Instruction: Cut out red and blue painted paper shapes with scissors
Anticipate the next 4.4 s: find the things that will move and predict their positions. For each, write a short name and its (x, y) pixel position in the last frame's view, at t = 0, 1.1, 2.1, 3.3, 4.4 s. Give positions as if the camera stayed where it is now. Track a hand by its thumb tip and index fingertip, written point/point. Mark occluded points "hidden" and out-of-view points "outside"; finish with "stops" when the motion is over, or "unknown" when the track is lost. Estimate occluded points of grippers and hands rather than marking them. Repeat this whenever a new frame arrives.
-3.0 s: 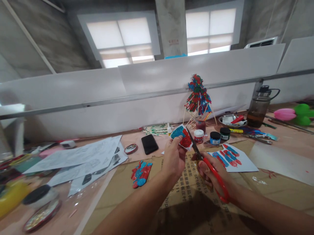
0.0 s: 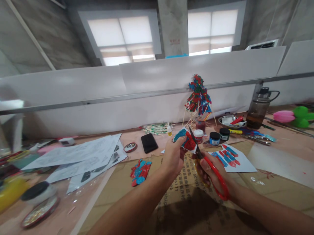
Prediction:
right hand: (199, 159)/(195, 164) (200, 158)/(192, 157) (199, 159)/(192, 156) (197, 160)/(192, 159) (198, 160)/(192, 159)

